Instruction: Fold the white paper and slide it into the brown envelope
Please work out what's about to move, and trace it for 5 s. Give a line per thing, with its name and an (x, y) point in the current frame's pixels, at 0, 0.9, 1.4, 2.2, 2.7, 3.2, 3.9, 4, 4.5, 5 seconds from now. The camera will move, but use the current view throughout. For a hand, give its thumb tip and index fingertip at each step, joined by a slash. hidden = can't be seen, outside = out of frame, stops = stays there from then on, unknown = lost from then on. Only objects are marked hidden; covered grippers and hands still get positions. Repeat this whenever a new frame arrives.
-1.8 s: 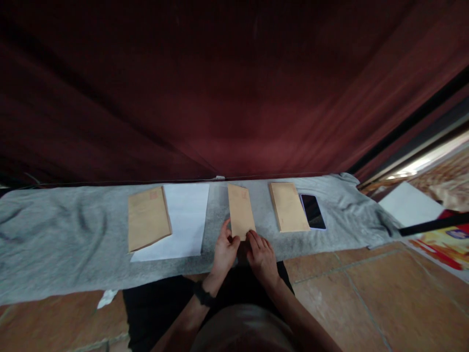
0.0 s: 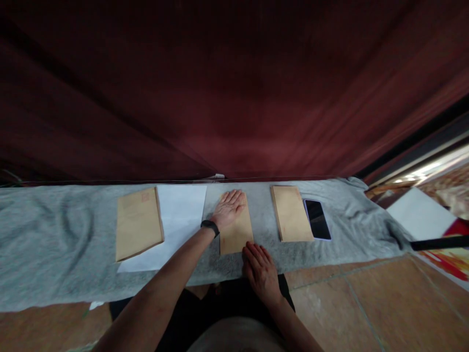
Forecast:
brown envelope: (236, 225) (236, 225) (236, 225) (236, 225) (236, 225) (236, 225) (236, 225) (236, 225) (227, 209) (232, 224)
left hand: (242, 207)/(244, 195) (245, 253)/(253, 239) (244, 275)/(245, 253) (246, 276)/(246, 252) (246, 277)/(248, 252) (245, 276)/(245, 253) (234, 271)/(233, 249) (232, 265)/(234, 249) (231, 243)/(234, 239) (234, 250)/(235, 260)
right hand: (251, 265)/(243, 250) (251, 267)/(243, 251) (242, 250)/(236, 237) (234, 220)/(233, 207) (228, 211)/(225, 201) (241, 248)/(239, 230) (253, 247)/(251, 239) (254, 242)/(251, 239) (250, 239)/(245, 235) (242, 249)/(243, 249)

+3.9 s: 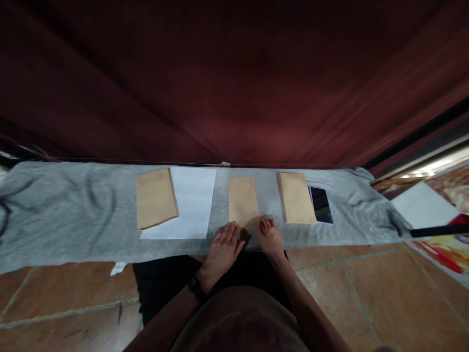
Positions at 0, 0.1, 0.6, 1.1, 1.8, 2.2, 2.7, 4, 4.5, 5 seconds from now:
brown envelope: (243, 202) (243, 202) (236, 188) (241, 203) (244, 202) (245, 202) (245, 202) (264, 199) (258, 208) (279, 203)
left hand: (242, 244)/(241, 226) (240, 239)/(242, 226) (240, 218)/(242, 216) (242, 225)/(243, 234) (241, 244)/(247, 226) (238, 244)/(234, 226) (231, 233)/(231, 220) (253, 224)/(246, 215) (252, 227)/(245, 218) (251, 230)/(247, 222)
right hand: (259, 225)/(257, 218) (260, 221)/(257, 219) (258, 214)/(253, 212) (250, 224)/(250, 226) (247, 242)/(244, 227) (250, 244)/(249, 229) (254, 243)/(251, 229) (268, 222)/(264, 229) (268, 225)/(267, 233) unknown

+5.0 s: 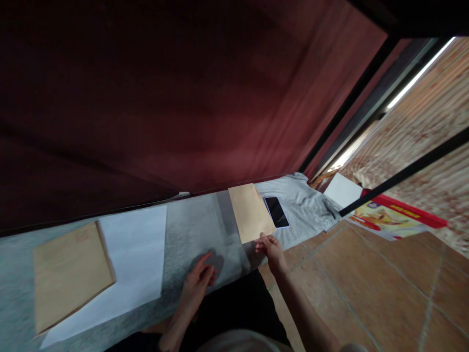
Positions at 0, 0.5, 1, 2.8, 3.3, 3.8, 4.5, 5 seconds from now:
brown envelope: (239, 224) (256, 214) stops
white paper sheet: (121, 262) (121, 262) (121, 262) (114, 270) (187, 260) (201, 247) (203, 244) (156, 253)
left hand: (214, 264)/(212, 256) (214, 266)/(213, 257) (214, 270)/(215, 259) (159, 285)/(165, 281) (209, 283)/(210, 275) (179, 288)/(182, 273) (192, 295)/(204, 271) unknown

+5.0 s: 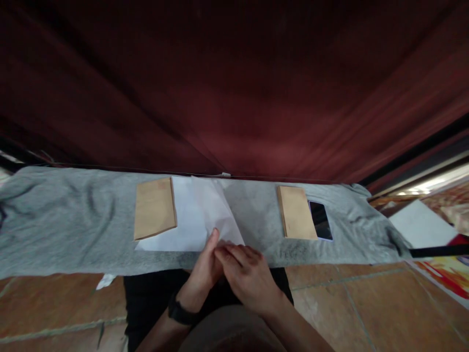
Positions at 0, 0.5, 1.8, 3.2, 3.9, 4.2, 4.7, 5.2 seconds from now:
white paper sheet: (218, 215) (223, 224) (246, 226) (245, 220) stops
right hand: (224, 262)/(215, 250) (219, 285)/(208, 275) (271, 248)/(269, 234) (259, 230)/(253, 225) (252, 204)/(253, 196) (240, 197)/(240, 189) (248, 197)/(253, 188) (256, 199)/(263, 190)

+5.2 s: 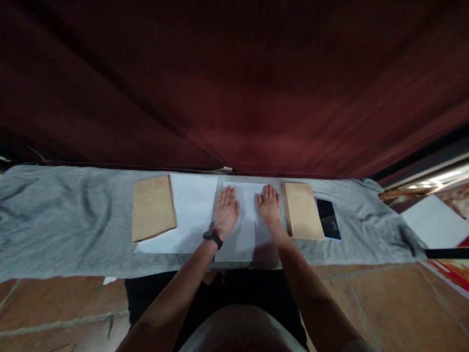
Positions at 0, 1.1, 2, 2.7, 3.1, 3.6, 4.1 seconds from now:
left hand: (238, 204)/(234, 191) (240, 234)/(239, 217) (258, 262)/(255, 237) (245, 254)/(245, 234) (235, 256)/(233, 235) (244, 261)/(248, 241) (231, 262)/(237, 244)
right hand: (259, 196)/(267, 187) (251, 233)/(255, 217) (258, 237)/(262, 220) (250, 247)/(250, 230) (269, 250)/(269, 232) (254, 254)/(252, 236) (259, 262)/(255, 243)

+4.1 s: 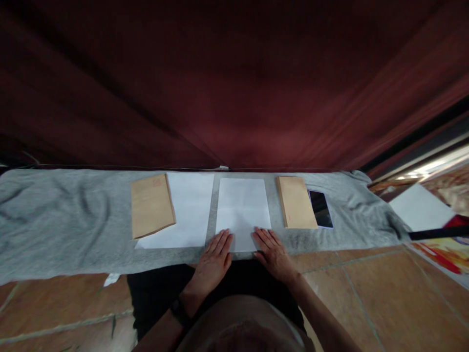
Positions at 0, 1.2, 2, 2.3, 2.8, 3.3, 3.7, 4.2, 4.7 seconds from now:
white paper sheet: (243, 213) (243, 228) (243, 219) (243, 216) (243, 213) stops
left hand: (229, 253)/(234, 237) (217, 260)/(224, 251) (220, 228)/(217, 237) (219, 225)/(216, 229) (221, 215)/(217, 218) (222, 207)/(217, 212) (222, 208)/(216, 210) (242, 209)/(240, 200) (238, 211)/(233, 198)
right hand: (255, 253)/(251, 235) (273, 252)/(267, 249) (268, 225)/(267, 231) (267, 222)/(267, 226) (266, 216)/(268, 218) (266, 208)/(269, 210) (249, 214)/(250, 201) (247, 217)/(245, 203) (253, 213)/(255, 201)

